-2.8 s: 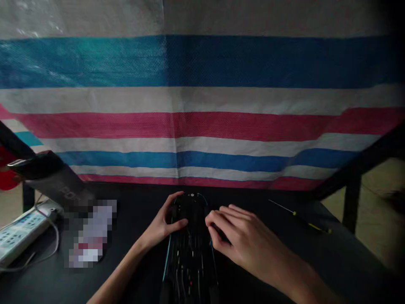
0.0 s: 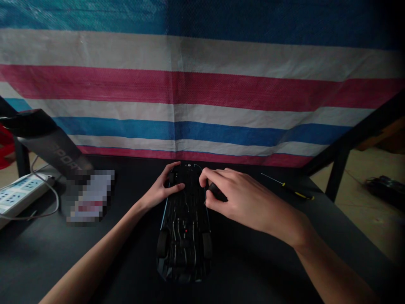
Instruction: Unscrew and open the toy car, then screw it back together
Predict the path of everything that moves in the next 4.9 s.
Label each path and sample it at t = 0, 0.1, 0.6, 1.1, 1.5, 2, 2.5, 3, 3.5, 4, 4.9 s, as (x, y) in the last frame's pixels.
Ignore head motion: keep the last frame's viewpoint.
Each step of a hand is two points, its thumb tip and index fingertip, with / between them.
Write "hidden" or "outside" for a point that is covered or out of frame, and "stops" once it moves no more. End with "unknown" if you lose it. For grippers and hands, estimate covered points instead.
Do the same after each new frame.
black-handled screwdriver: (211, 191) (210, 188) (215, 188) (211, 185) (211, 184) (213, 182) (212, 186) (212, 188) (211, 186) (213, 187) (216, 187)
left hand: (185, 184)/(183, 163) (185, 184)/(183, 163) (185, 184)/(183, 163) (206, 208)/(207, 200) (206, 212)/(202, 205) (201, 210)/(204, 200) (203, 210)/(202, 206) stops
right hand: (206, 192)/(203, 189) (205, 189)/(206, 191) (211, 187)/(207, 185) (208, 184)/(205, 185) (209, 189)/(204, 188) (210, 184)/(209, 184) (208, 191)/(204, 187) (208, 193)/(202, 191) (206, 188)/(203, 187) (209, 192)/(208, 191) (210, 189)/(212, 193)

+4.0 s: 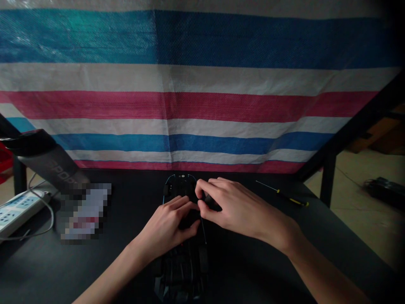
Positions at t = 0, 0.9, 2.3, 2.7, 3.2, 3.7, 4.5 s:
right hand: (202, 204)/(201, 203) (203, 201)/(205, 205) (202, 199)/(202, 201) (205, 204)/(199, 201) (202, 199)/(199, 200) stops

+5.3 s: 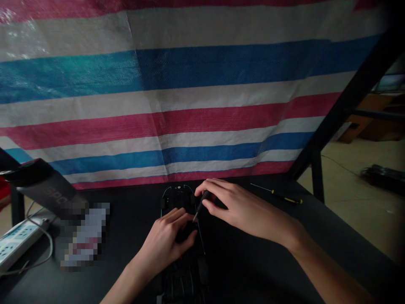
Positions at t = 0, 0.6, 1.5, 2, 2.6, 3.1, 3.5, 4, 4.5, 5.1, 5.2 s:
black and blue toy car: (182, 242) (182, 247) (183, 246) (182, 245) (179, 245) (179, 245) (182, 246) (183, 249) (183, 252) stops
black-handled screwdriver: (202, 203) (221, 229) (217, 241) (217, 241) (217, 242) (217, 241) (216, 222) (211, 211) (207, 213) (207, 217) (206, 217)
left hand: (194, 232)/(198, 225) (194, 232)/(200, 227) (197, 232)/(201, 230) (196, 230)/(198, 226) (199, 236)/(199, 230) stops
right hand: (205, 203)/(196, 198) (217, 215)/(209, 218) (210, 225)/(203, 228) (210, 225)/(202, 227) (210, 226)/(204, 229) (210, 226)/(203, 230) (213, 212)/(213, 214) (210, 207)/(212, 209) (206, 210)/(207, 212) (204, 214)/(205, 218) (204, 214)/(204, 217)

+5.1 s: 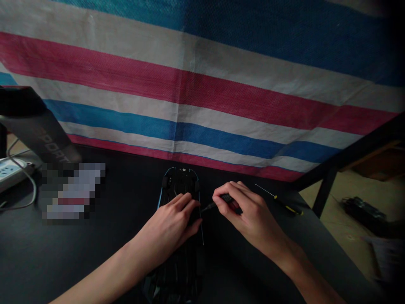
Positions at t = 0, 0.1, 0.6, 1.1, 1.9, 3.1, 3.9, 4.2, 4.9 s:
black-handled screwdriver: (218, 203) (218, 203) (211, 200) (214, 199) (216, 202) (229, 196) (208, 217) stops
left hand: (201, 221)/(202, 210) (201, 221)/(202, 210) (201, 221)/(199, 213) (200, 221)/(201, 211) (201, 221)/(201, 212) (201, 221)/(204, 215) (199, 219)/(198, 214) (201, 215)/(198, 214) (199, 208)/(200, 212)
right hand: (216, 199)/(216, 203) (216, 199)/(215, 202) (210, 197)/(199, 189) (212, 194)/(201, 188) (211, 200)/(202, 193) (235, 188)/(227, 177) (209, 206)/(201, 195) (209, 207)/(201, 197) (210, 211)/(202, 198)

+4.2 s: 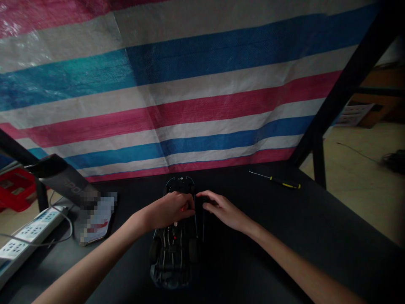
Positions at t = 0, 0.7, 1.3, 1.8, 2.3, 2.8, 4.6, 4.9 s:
black and blue toy car: (177, 227) (178, 229) (178, 229) (178, 227) (181, 228) (181, 230) hidden (199, 228)
black-handled screwdriver: (204, 213) (204, 212) (212, 203) (226, 186) (203, 194) (156, 198) (177, 201) (178, 202)
left hand: (193, 213)/(193, 213) (192, 208)/(193, 211) (195, 202)/(197, 203) (202, 197)/(207, 196) (166, 195)/(168, 181) (163, 200)/(169, 187) unknown
right hand: (203, 205)/(195, 198) (202, 208)/(194, 200) (211, 195)/(204, 189) (225, 178)/(222, 178) (203, 180)/(204, 184) (150, 201)/(151, 203) (172, 204)/(169, 201) (173, 204)/(172, 204)

